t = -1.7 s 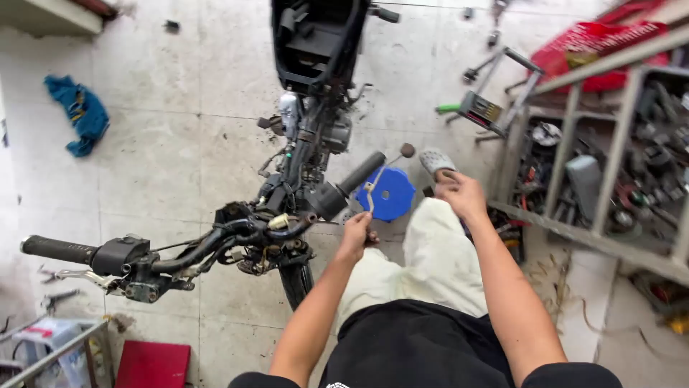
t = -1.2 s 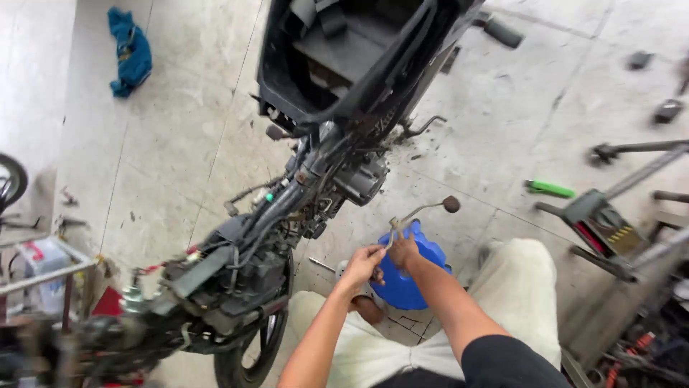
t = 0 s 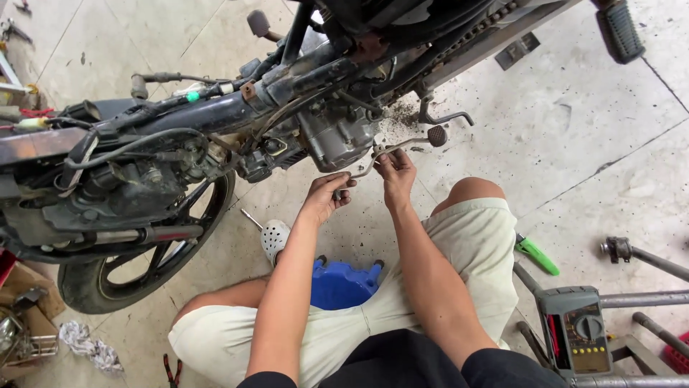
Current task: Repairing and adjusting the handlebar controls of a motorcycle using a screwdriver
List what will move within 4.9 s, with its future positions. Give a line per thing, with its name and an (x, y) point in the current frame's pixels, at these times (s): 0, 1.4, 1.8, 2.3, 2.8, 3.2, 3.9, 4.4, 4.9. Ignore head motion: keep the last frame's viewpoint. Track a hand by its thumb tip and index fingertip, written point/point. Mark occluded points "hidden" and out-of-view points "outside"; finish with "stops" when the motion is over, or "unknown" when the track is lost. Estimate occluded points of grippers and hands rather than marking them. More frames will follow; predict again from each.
metal gear shift lever: (383, 152) (385, 131) (386, 118) (385, 116) (395, 124) (400, 115) (389, 113) stops
left hand: (349, 175)/(350, 173) (344, 162)/(356, 167) (344, 160)/(355, 166) (346, 159)/(357, 173) (356, 158)/(367, 175) (355, 155)/(364, 170) (346, 157)/(351, 173) (345, 147)/(351, 163) (344, 152)/(352, 171)
right hand: (381, 154)/(388, 144) (462, 48)/(486, 29) (484, 48)/(501, 34) (489, 26)/(497, 13) (489, 37)/(495, 23) (490, 58)/(502, 43) (496, 44)/(508, 22) (486, 38)/(495, 17) (501, 48)/(519, 31)

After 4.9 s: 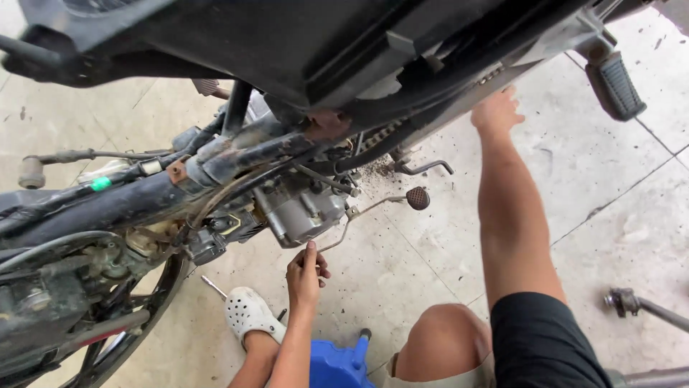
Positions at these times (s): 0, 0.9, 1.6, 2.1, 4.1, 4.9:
metal gear shift lever: (358, 212) (414, 262) stops
left hand: (312, 243)/(324, 264) outside/(362, 381) outside outside unknown
right hand: (482, 107)/(500, 89) (442, 290)/(442, 265) outside outside unknown

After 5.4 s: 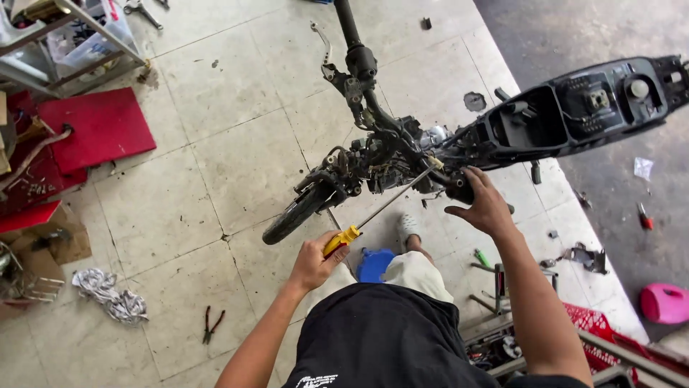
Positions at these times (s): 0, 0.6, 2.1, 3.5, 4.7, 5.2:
yellow and red screwdriver: (370, 218) (366, 213) (326, 209) (306, 195) (285, 140) (277, 100)
black motorcycle handlebar with switch housings: (383, 119) (394, 114) (386, 107) (390, 102) (378, 69) (378, 69)
left hand: (351, 248)/(346, 240) (358, 244)/(354, 242) (294, 226)/(291, 218) (358, 111)/(367, 91) (234, 129)/(263, 123) (230, 98)/(253, 93)
right hand: (447, 211)/(465, 169) (422, 209)/(433, 184) (369, 206)/(362, 197) (350, 183)/(340, 186) (334, 153)/(325, 153) (332, 147)/(324, 147)

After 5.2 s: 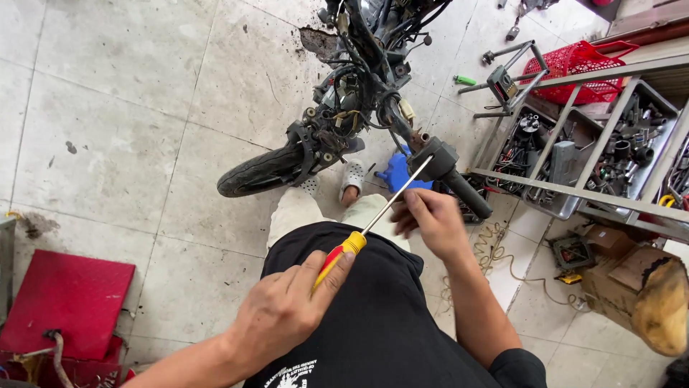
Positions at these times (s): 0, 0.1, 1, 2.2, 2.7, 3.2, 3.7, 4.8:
yellow and red screwdriver: (368, 228) (368, 224) (379, 227) (404, 250) (392, 241) (400, 229) (394, 238) (384, 243)
left hand: (327, 273)/(348, 251) (346, 276)/(343, 240) (345, 267)/(348, 236) (330, 181)/(333, 177) (415, 142)/(422, 141) (396, 141)/(420, 144) (396, 139)/(424, 143) (396, 136)/(414, 137)
right hand: (411, 190)/(395, 192) (424, 188)/(436, 166) (414, 178)/(432, 141) (327, 353)/(325, 331) (283, 337)/(349, 318) (301, 299)/(351, 311) (337, 334)/(354, 324) (289, 310)/(287, 297)

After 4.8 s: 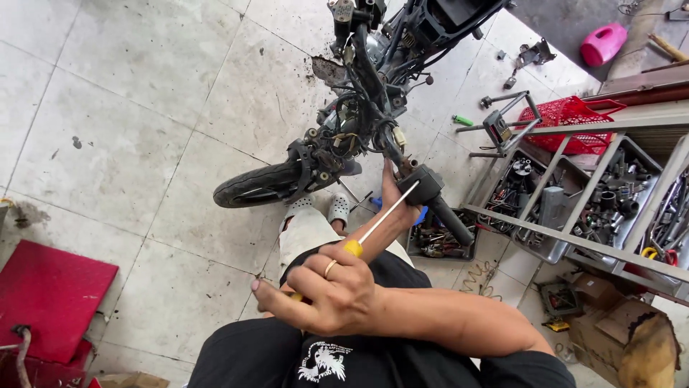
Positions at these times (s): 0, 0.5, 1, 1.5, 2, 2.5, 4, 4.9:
yellow and red screwdriver: (357, 244) (355, 242) (356, 240) (356, 243) (359, 246) (357, 250) (337, 237) (352, 238)
black motorcycle handlebar with switch housings: (368, 82) (373, 82) (373, 82) (373, 77) (376, 81) (372, 81) (377, 97) (382, 89)
left hand: (388, 156)/(405, 159) (389, 157)/(412, 162) (393, 162)/(417, 168) (392, 160)/(412, 164) stops
right hand: (260, 297)/(259, 284) (263, 304)/(272, 282) (257, 295)/(252, 291) (275, 296)/(251, 296) (262, 297)/(254, 296) (265, 292)/(260, 299) (265, 277)/(250, 284) (290, 355)/(257, 338)

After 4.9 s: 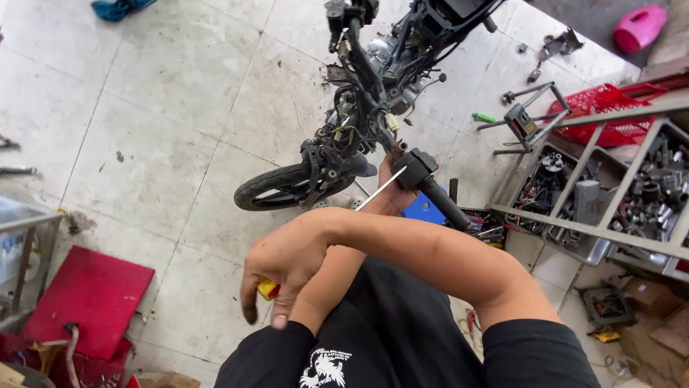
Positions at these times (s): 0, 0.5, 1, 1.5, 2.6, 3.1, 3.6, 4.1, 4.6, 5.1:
yellow and red screwdriver: (342, 222) (319, 221) (331, 222) (323, 222) (320, 217) (321, 210) (315, 206) (320, 199) (326, 194) (316, 191)
left hand: (392, 140)/(410, 151) (242, 239)/(273, 216) (303, 259)/(280, 235) (306, 252)/(284, 251) (302, 246)/(282, 251) (300, 228)/(281, 239) (288, 213)/(280, 246) (300, 228)/(280, 241) (299, 212)/(264, 218) (293, 209)/(261, 204)
right hand: (277, 330)/(250, 316) (299, 224)/(291, 217) (403, 192)/(420, 145) (400, 190)/(417, 146) (395, 189)/(413, 146) (396, 189)/(416, 145) (393, 189)/(414, 144) (396, 187)/(418, 143) (399, 184)/(424, 140) (396, 179)/(418, 135)

